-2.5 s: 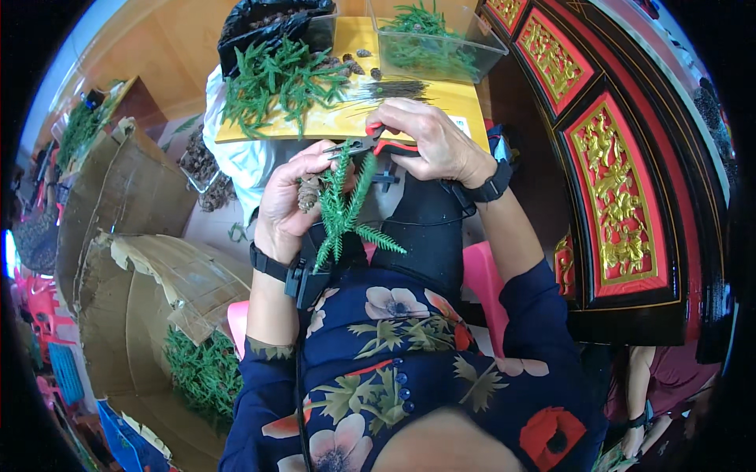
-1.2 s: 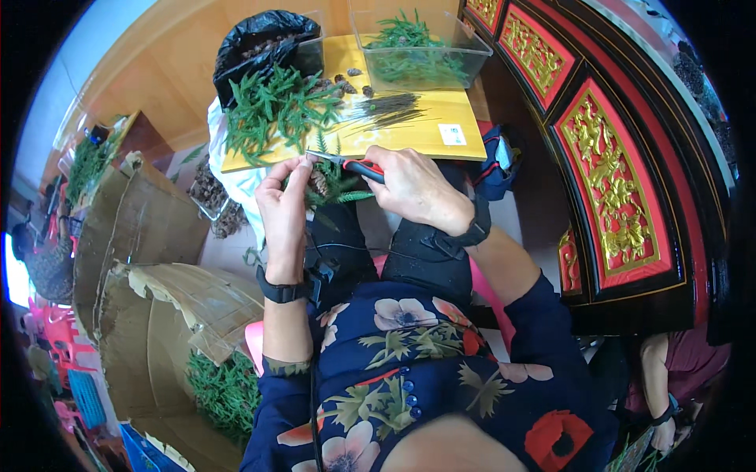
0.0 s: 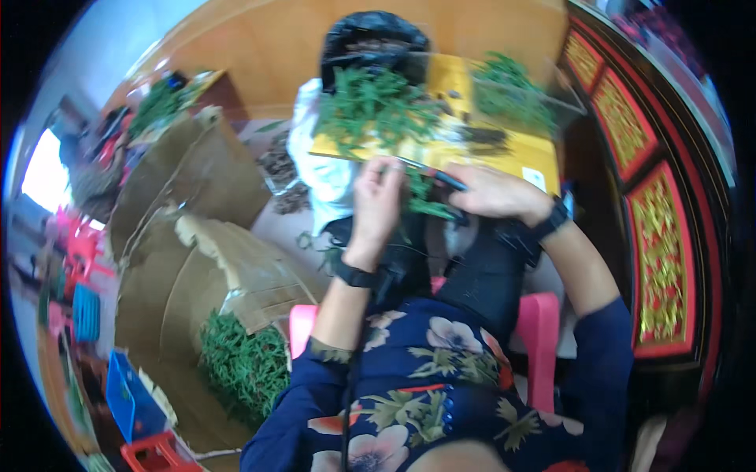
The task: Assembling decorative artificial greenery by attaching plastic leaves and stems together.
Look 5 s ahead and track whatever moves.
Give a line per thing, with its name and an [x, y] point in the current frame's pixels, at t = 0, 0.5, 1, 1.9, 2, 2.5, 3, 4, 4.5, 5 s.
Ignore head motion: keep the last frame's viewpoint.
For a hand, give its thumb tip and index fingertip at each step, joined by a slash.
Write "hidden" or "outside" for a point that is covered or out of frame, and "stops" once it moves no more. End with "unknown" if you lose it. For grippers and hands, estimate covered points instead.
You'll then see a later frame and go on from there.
red-handled pliers: [432, 173] [441, 178] [448, 177] [454, 180] [459, 173] [453, 186] [459, 178] [476, 192] [489, 173] [544, 149]
green sprig with attached pine cone: [419, 192] [424, 195] [411, 211] [409, 213] [409, 210] [399, 226] [398, 221] [454, 209] [451, 183] hidden
left hand: [398, 164]/[401, 169] [409, 169]/[411, 172] [395, 166]/[402, 168] [398, 173]/[405, 171] [396, 169]/[400, 167] [401, 173]/[416, 173] [399, 171]/[410, 177] [446, 183]/[449, 186] [443, 191]/[432, 165] [430, 185]/[417, 163]
right hand: [459, 201]/[448, 185] [465, 197]/[459, 188] [467, 196]/[457, 173] [465, 198]/[458, 179] [468, 192]/[463, 173] [465, 206]/[452, 181] [470, 200]/[456, 172] [476, 206]/[472, 195] [489, 186]/[484, 174] [532, 156]/[547, 159]

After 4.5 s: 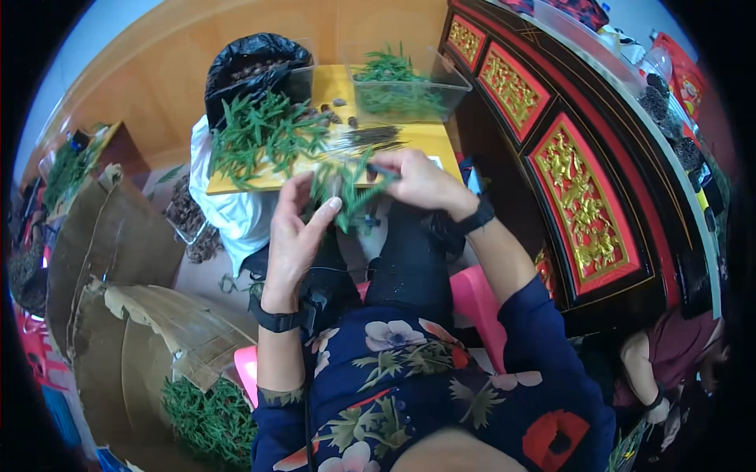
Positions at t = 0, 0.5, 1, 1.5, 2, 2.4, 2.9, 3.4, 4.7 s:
red-handled pliers: [378, 170] [432, 132] [419, 145] [427, 147] stops
left hand: [336, 200]/[321, 177] [322, 197]/[306, 179] [339, 217]/[328, 202] [331, 180]/[322, 175] [335, 124]/[329, 120] [344, 130]/[337, 125] [344, 123]/[344, 115] [355, 128]/[355, 126] [337, 157]/[328, 138]
right hand: [382, 183]/[375, 172] [422, 142]/[438, 141] [402, 157]/[424, 140] [369, 153]/[368, 154] [375, 148]/[377, 148] [381, 141]/[382, 140] [384, 129]/[383, 129] [373, 129]/[370, 129] [386, 166]/[379, 148]

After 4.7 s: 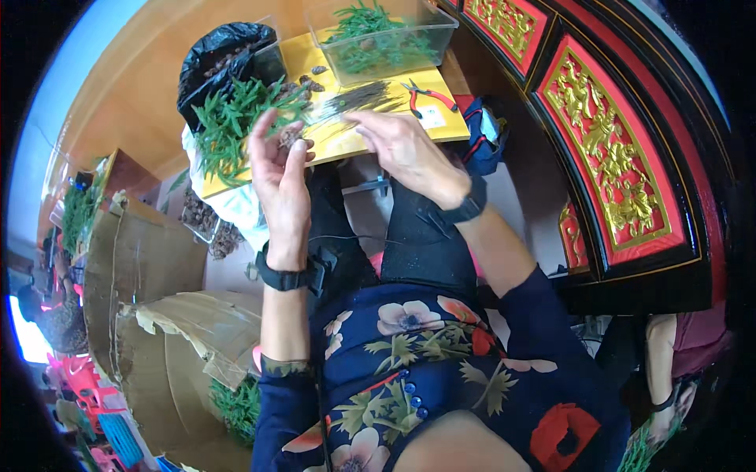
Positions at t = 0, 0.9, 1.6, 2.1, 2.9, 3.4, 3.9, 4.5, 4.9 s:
small brown pine cone: [291, 136] [312, 172] [314, 175] [323, 174] [319, 179] [316, 182] [324, 182] [355, 214] [345, 201]
thin dark wire: [327, 123] [338, 173] [338, 171] [342, 171] [340, 171] [312, 173] [319, 169] [367, 188] [345, 168]
left hand: [304, 137]/[290, 118] [325, 186]/[300, 155] [330, 187]/[303, 162] [335, 190]/[312, 161] [300, 180]/[304, 158] [289, 180]/[298, 160] [292, 183]/[303, 163] [331, 200]/[345, 191] [332, 191]/[329, 169]
right hand: [364, 132]/[352, 113] [366, 174]/[358, 166] [366, 173]/[360, 165] [363, 173]/[359, 166] [363, 174]/[367, 169] [358, 177]/[361, 172] [361, 167]/[361, 162] [385, 178]/[384, 172] [366, 178]/[361, 161]

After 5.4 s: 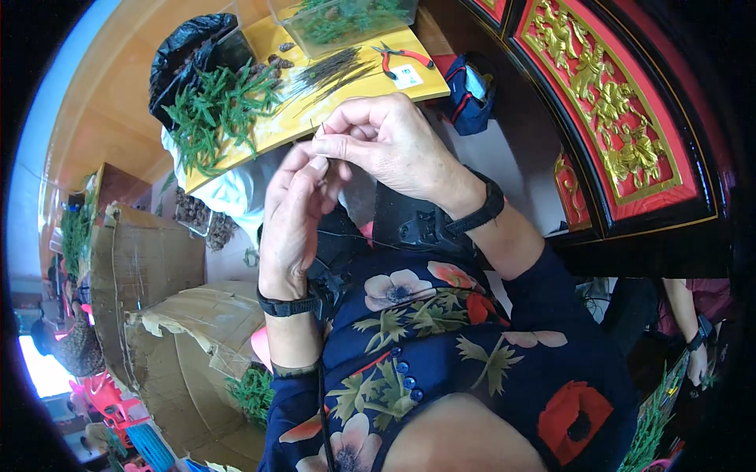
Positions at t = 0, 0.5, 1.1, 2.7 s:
left hand: [316, 160]/[320, 143] [299, 160]/[312, 160] [309, 166]/[330, 168] [325, 165]/[345, 175]
right hand: [318, 148]/[321, 149] [323, 158]/[310, 148] [337, 154]/[326, 146] [350, 157]/[343, 151]

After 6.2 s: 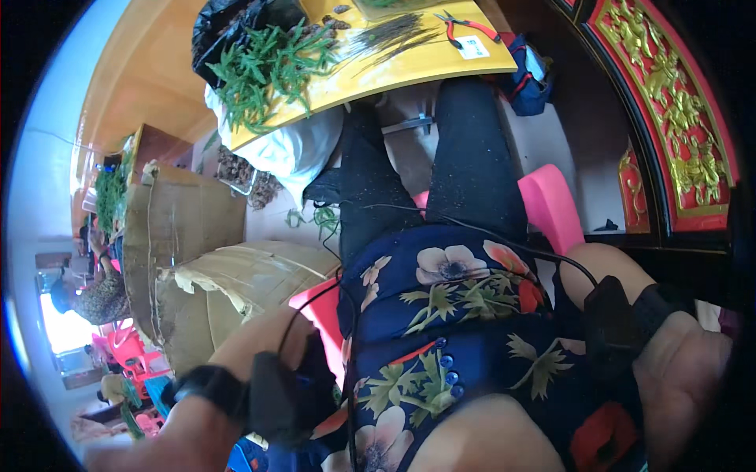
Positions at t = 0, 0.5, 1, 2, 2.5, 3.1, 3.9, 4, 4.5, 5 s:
small brown pine cone: hidden hidden hidden [387, 101] [423, 116] [426, 115] [420, 119] [420, 119] [395, 121] [389, 152]
green plastic fir sprig: hidden hidden hidden hidden hidden hidden [248, 5] [244, 5] [290, 132] [346, 139]

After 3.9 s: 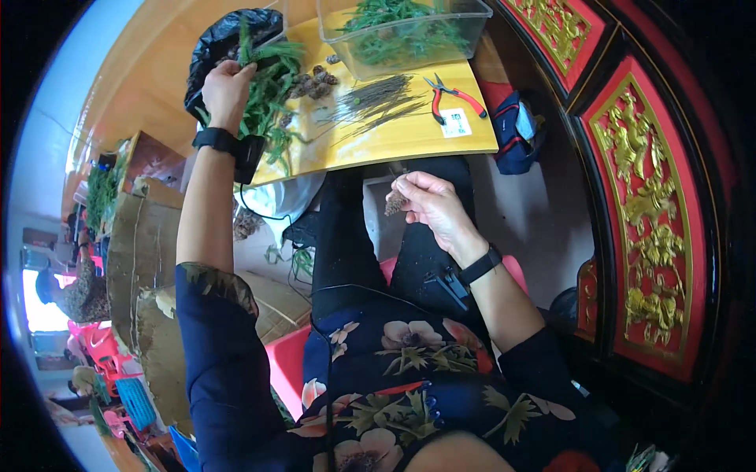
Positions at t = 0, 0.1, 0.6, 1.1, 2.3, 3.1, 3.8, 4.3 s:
small brown pine cone: [396, 202] [395, 202] [356, 247] [351, 264] [334, 270] [350, 259] [331, 250] [342, 242]
green plastic fir sprig: [246, 50] [240, 52] [267, 223] [319, 230] [324, 222] [332, 230] [320, 244] [340, 239]
left hand: [251, 65]/[245, 70] [243, 65]/[247, 70] [278, 216]/[303, 190] [325, 238]/[337, 232] [309, 229]/[304, 208] [318, 235]/[320, 216] [287, 243]/[294, 227] [322, 236]/[321, 224]
right hand: [401, 183]/[394, 189] [399, 180]/[393, 185] [365, 215]/[354, 220] [344, 239]/[342, 240] [343, 248]/[346, 234] [353, 236]/[358, 227] [336, 261]/[342, 196] [345, 245]/[357, 198]

